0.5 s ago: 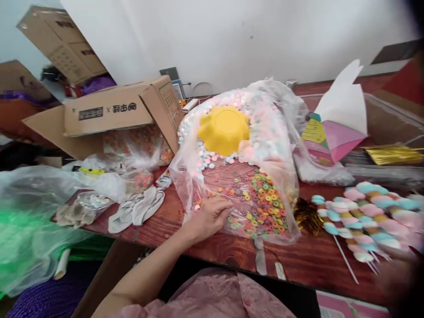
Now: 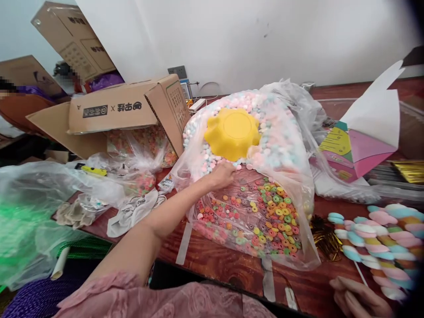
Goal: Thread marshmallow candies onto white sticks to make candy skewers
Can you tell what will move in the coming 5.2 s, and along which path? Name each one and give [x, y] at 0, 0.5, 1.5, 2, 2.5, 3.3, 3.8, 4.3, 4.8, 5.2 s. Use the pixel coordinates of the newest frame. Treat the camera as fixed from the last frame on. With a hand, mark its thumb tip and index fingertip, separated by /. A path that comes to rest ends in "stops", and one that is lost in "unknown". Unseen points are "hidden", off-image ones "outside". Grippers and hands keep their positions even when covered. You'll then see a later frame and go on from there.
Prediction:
white skewer stick: hidden hidden [346, 298] [335, 287] [336, 263] [266, 255] [262, 263] [267, 260] [298, 256] [296, 262]
blue marshmallow: hidden hidden hidden hidden hidden [251, 233] [248, 235] [269, 264] [303, 262] [300, 266]
left hand: [230, 172]/[231, 175] [241, 176]/[241, 175] [244, 178]/[248, 183] unknown

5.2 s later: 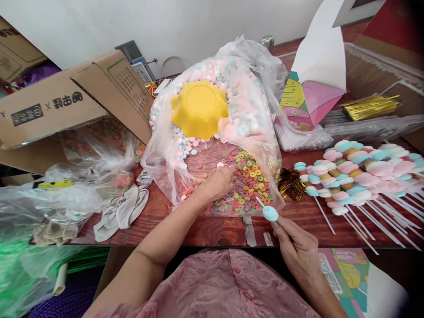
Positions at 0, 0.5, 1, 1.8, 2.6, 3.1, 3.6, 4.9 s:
white skewer stick: [267, 210] [254, 205] [247, 209] [264, 200] [253, 205] [252, 206] [250, 205] [234, 217]
blue marshmallow: [270, 213] [257, 208] [251, 212] [267, 205] [257, 209] [255, 210] [255, 210] [233, 215]
yellow ring candy: hidden [236, 189] [234, 201] [262, 197] [251, 202] [249, 204] [248, 203] hidden
pink and white marshmallow: [220, 165] [220, 165] [220, 165] [220, 165] [220, 165] [220, 169] [227, 180] [220, 193]
left hand: [230, 179]/[234, 181] [238, 190]/[237, 187] [231, 202]/[238, 201] [200, 160]/[200, 163] [216, 161]/[220, 161] [221, 169]/[224, 169] [231, 183]/[232, 171] [223, 200]/[225, 198]
right hand: [275, 224]/[266, 217] [268, 226]/[258, 215] [266, 230]/[255, 217] [268, 221]/[266, 211] [262, 221]/[257, 214] [262, 220]/[257, 215] [263, 222]/[254, 215] [244, 233]/[232, 223]

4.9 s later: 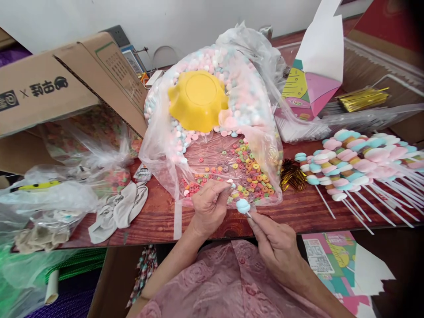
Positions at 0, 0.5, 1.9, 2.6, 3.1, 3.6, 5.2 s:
white skewer stick: [244, 208] [252, 205] [272, 197] [270, 197] [266, 197] [253, 203] hidden
blue marshmallow: [243, 206] [252, 203] [275, 200] [272, 200] [269, 200] [256, 205] hidden
pink and white marshmallow: [231, 184] [241, 188] [267, 189] [264, 189] [260, 189] [246, 197] hidden
orange-yellow ring candy: hidden hidden hidden hidden [248, 173] [240, 192] hidden
left hand: [233, 191]/[236, 188] [239, 197]/[245, 185] unknown
right hand: [256, 222]/[243, 213] [260, 219]/[251, 211] [277, 210]/[271, 202] [273, 210]/[269, 203] [273, 211]/[267, 204] [265, 218]/[255, 209] unknown

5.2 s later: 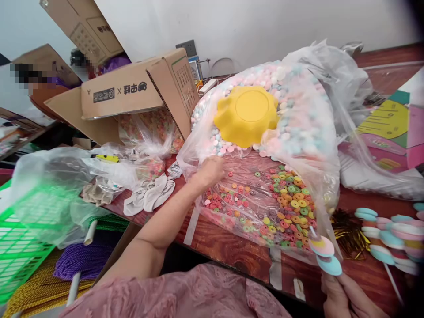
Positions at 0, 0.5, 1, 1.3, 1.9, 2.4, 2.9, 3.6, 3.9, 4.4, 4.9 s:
white skewer stick: hidden hidden [322, 252] [319, 250] [322, 251] [320, 249] [305, 252] [282, 252] [281, 253] [277, 252] [271, 251]
blue marshmallow: hidden hidden [326, 259] [323, 258] [326, 259] [324, 257] [311, 260] [290, 262] [288, 263] [285, 260] [278, 261]
yellow ring candy: hidden hidden hidden hidden hidden hidden [304, 252] [282, 252] [281, 253] [277, 252] [271, 251]
pink and white marshmallow: hidden hidden [318, 242] [314, 240] [318, 240] [316, 238] [297, 242] [275, 242] [274, 243] [270, 245] [265, 242]
orange-yellow ring candy: hidden hidden [314, 238] [311, 237] [314, 236] [312, 235] [292, 238] [268, 237] [267, 238] [264, 240] [260, 237]
pink and blue marshmallow: hidden hidden hidden hidden [250, 176] [250, 177] [249, 182] [255, 222] [256, 224] [258, 235] [256, 225]
left hand: [222, 171]/[223, 173] [208, 172]/[216, 170] [214, 171]/[214, 169] [224, 174]/[228, 172] [241, 178]/[240, 181] [251, 178]/[250, 182] [250, 185]/[252, 187] [265, 240]/[261, 219] [265, 239]/[262, 224] [260, 242]/[262, 241] [254, 232]/[260, 234]

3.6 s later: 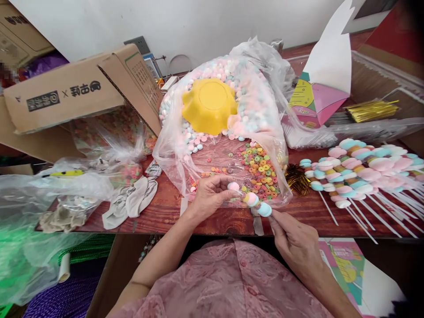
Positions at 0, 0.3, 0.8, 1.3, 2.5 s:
white skewer stick: [258, 205] [257, 206] [256, 208] [250, 206] [245, 204]
blue marshmallow: [264, 209] [263, 211] [262, 211] [256, 211] [250, 209]
pink and white marshmallow: [252, 200] [251, 201] [250, 205] [245, 201] [242, 199]
orange-yellow ring candy: [246, 198] [246, 199] [245, 203] [240, 199] [237, 194]
pink and blue marshmallow: [233, 186] [235, 188] [238, 197] [235, 190] [236, 187]
left hand: [242, 195]/[237, 183] [243, 196]/[239, 187] [240, 202]/[242, 200] [235, 197]/[239, 195] [231, 184]/[234, 184]
right hand: [274, 220]/[266, 211] [276, 221]/[266, 214] [275, 222]/[266, 218] [264, 223]/[252, 213] [256, 218]/[244, 214]

